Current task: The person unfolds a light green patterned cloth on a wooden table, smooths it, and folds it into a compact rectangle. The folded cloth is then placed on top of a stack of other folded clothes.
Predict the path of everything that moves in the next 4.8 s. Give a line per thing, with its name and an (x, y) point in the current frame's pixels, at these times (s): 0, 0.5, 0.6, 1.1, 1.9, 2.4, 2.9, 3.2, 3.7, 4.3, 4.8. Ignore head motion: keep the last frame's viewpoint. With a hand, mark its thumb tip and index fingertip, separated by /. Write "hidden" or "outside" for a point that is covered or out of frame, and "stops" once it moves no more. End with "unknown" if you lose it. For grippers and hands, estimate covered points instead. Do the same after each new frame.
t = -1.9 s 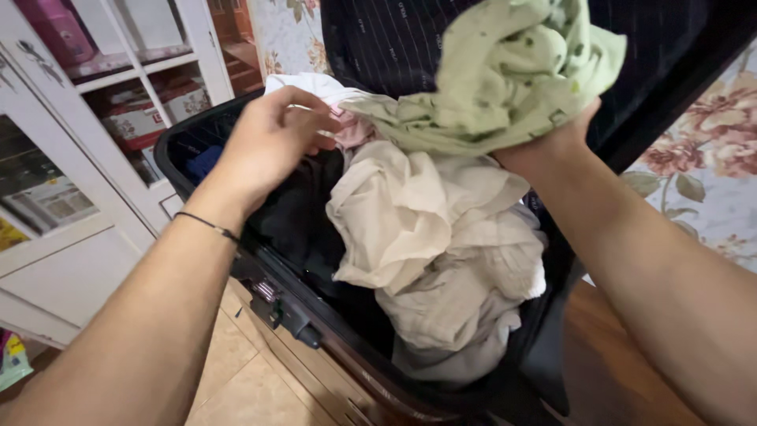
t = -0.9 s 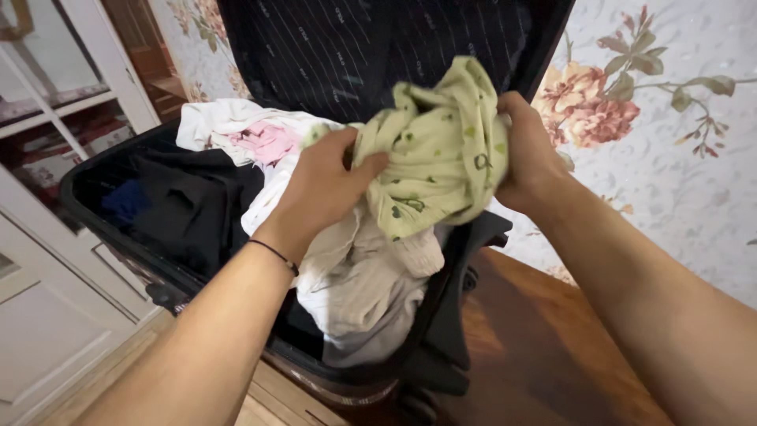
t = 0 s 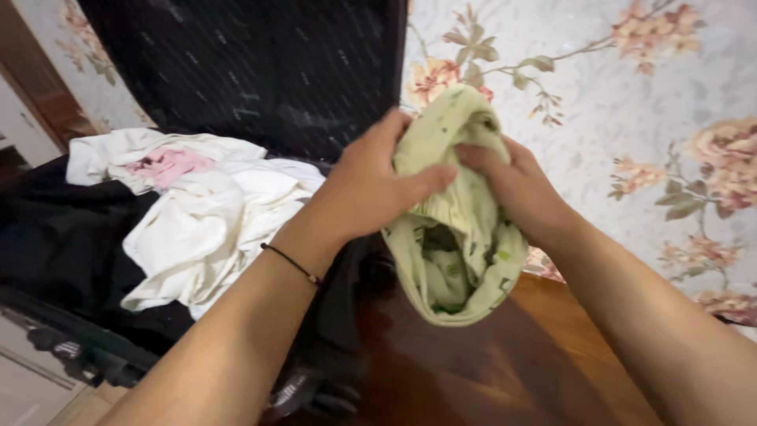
light green patterned cloth: (455, 207) (574, 294) (591, 317) (599, 422) outside outside outside outside outside outside outside
left hand: (448, 162)/(427, 130) (548, 211)/(536, 206) (568, 223)/(563, 220) (600, 340)/(576, 311) (593, 368)/(578, 321) (578, 343)/(578, 326) (581, 357)/(583, 343) (596, 380)/(597, 375) (567, 343)/(574, 336) (569, 362)/(571, 356) (570, 381)/(582, 363)
right hand: (464, 151)/(447, 148) (600, 214)/(565, 222) (611, 235)/(579, 248) (617, 322)/(595, 327) (631, 368)/(618, 354) (639, 380)/(645, 360) (628, 391)/(619, 365) (648, 379)/(645, 370) (642, 398)/(625, 384) (643, 394)/(626, 379) (663, 402)/(634, 380)

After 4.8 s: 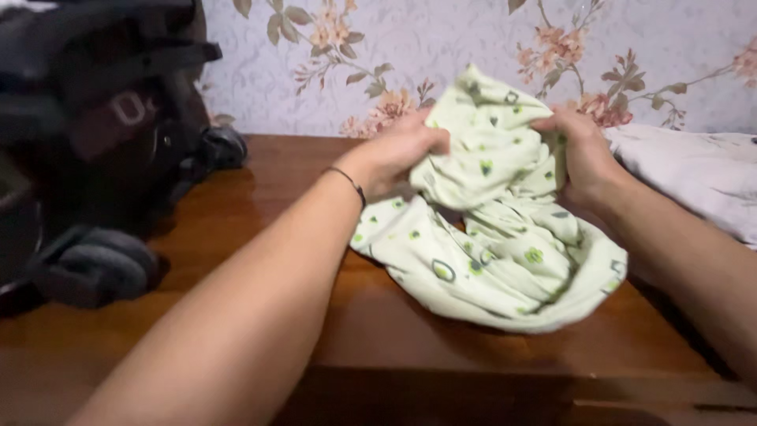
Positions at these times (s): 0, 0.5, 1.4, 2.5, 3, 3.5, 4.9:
light green patterned cloth: (491, 211) (490, 209) (482, 199) (499, 226) (502, 215) (500, 225) (534, 210)
left hand: (442, 146)/(453, 130) (448, 134)/(438, 116) (419, 86)/(410, 65) (492, 124)/(488, 114) (502, 126)/(488, 118) (511, 132)/(503, 114) (504, 171)/(495, 163)
right hand: (535, 121)/(506, 122) (540, 126)/(529, 111) (551, 108)/(517, 100) (532, 109)/(526, 110) (567, 76)/(550, 90) (535, 95)/(523, 107) (630, 51)/(617, 79)

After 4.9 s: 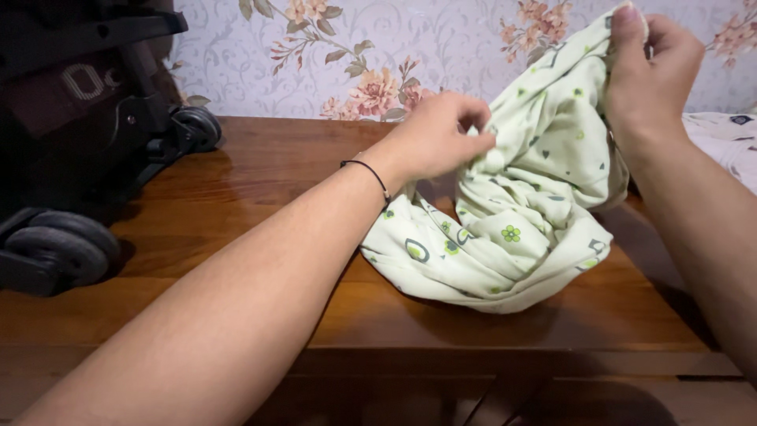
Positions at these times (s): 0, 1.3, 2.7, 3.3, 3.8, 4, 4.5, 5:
light green patterned cloth: (520, 183) (473, 156) (460, 115) (447, 162) (525, 191) (538, 187) (534, 198) (523, 204)
left hand: (491, 141)/(482, 133) (414, 81)/(408, 80) (283, 77)/(289, 62) (294, 118)/(298, 107) (325, 107)/(301, 82) (307, 133)/(277, 137) (262, 134)/(242, 119) (423, 162)/(373, 138)
right hand: (623, 14)/(608, 46) (587, 41)/(612, 28) (736, 17)/(681, 11) (653, 71)/(637, 82) (692, 107)/(679, 121) (714, 122)/(701, 136) (725, 122)/(712, 137) (716, 133)/(718, 148)

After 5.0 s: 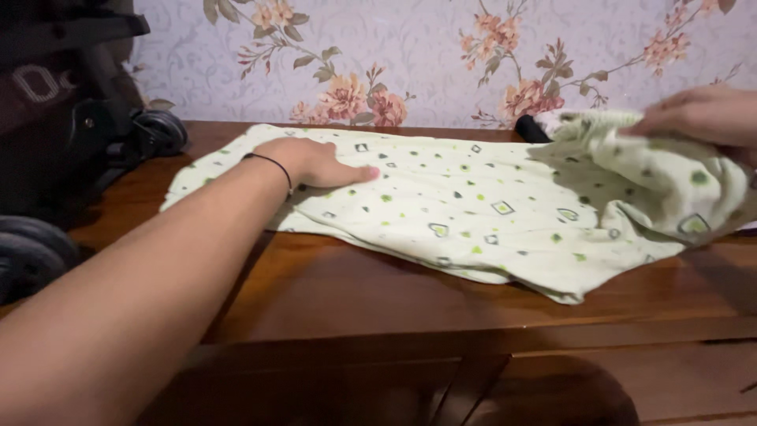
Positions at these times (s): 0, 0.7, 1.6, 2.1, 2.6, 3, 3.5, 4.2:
light green patterned cloth: (473, 207) (408, 211) (395, 196) (368, 179) (436, 188) (395, 182) (379, 187) (422, 189)
left hand: (375, 171)/(330, 151) (403, 168)/(386, 140) (404, 134)/(409, 98) (288, 83)/(308, 73) (371, 132)/(384, 111) (289, 147)/(298, 152) (273, 150)/(281, 133) (300, 164)/(301, 160)
right hand: (633, 136)/(638, 150) (483, 174)/(486, 140) (503, 119)/(493, 118) (413, 211)/(432, 154) (504, 156)/(492, 169) (483, 163)/(494, 149) (462, 185)/(459, 163) (500, 182)/(504, 168)

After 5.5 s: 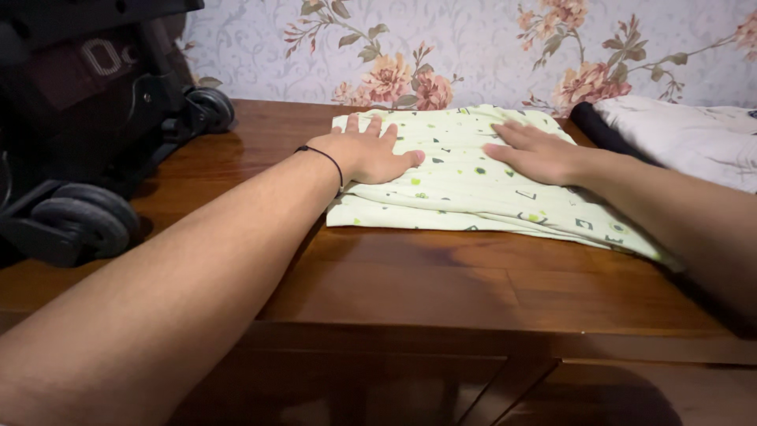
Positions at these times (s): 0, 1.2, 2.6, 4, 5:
light green patterned cloth: (461, 175) (480, 185) (420, 166) (464, 152) (464, 167)
left hand: (420, 157)/(394, 123) (414, 174)/(394, 120) (545, 261)/(499, 243) (528, 304)/(537, 278) (372, 139)/(354, 134)
right hand: (489, 148)/(499, 125) (480, 154)/(481, 139) (480, 177)/(459, 146) (576, 125)/(562, 124) (481, 159)/(512, 158)

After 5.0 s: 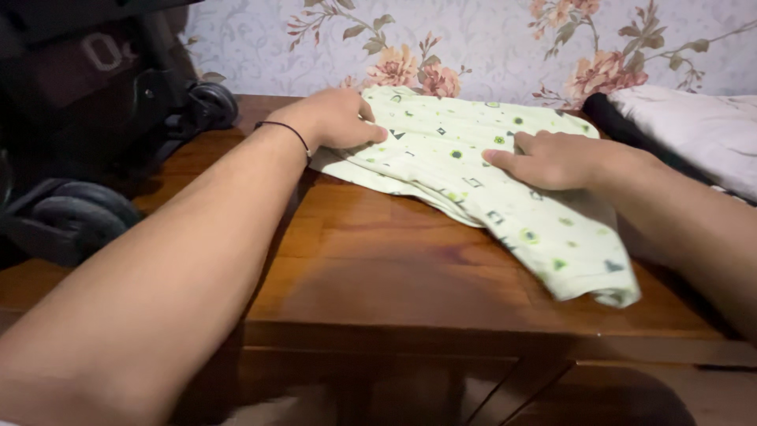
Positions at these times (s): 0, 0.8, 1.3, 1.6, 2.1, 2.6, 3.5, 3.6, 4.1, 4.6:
light green patterned cloth: (473, 166) (493, 171) (485, 174) (486, 174) (487, 179) (478, 178) (483, 179) (483, 175) (484, 179) (477, 179)
left hand: (381, 136)/(363, 131) (446, 157)/(421, 145) (437, 156)/(418, 145) (436, 157)/(415, 145) (442, 150)/(419, 123) (434, 152)/(424, 127) (445, 154)/(444, 120) (447, 156)/(441, 136) (452, 160)/(444, 140) (445, 162)/(429, 137)
right hand: (490, 157)/(522, 157) (533, 147)/(531, 139) (520, 152)/(533, 139) (515, 151)/(531, 138) (511, 151)/(520, 137) (427, 127)/(427, 115) (494, 130)/(500, 118) (497, 128)/(503, 116) (494, 132)/(510, 114) (487, 136)/(501, 126)

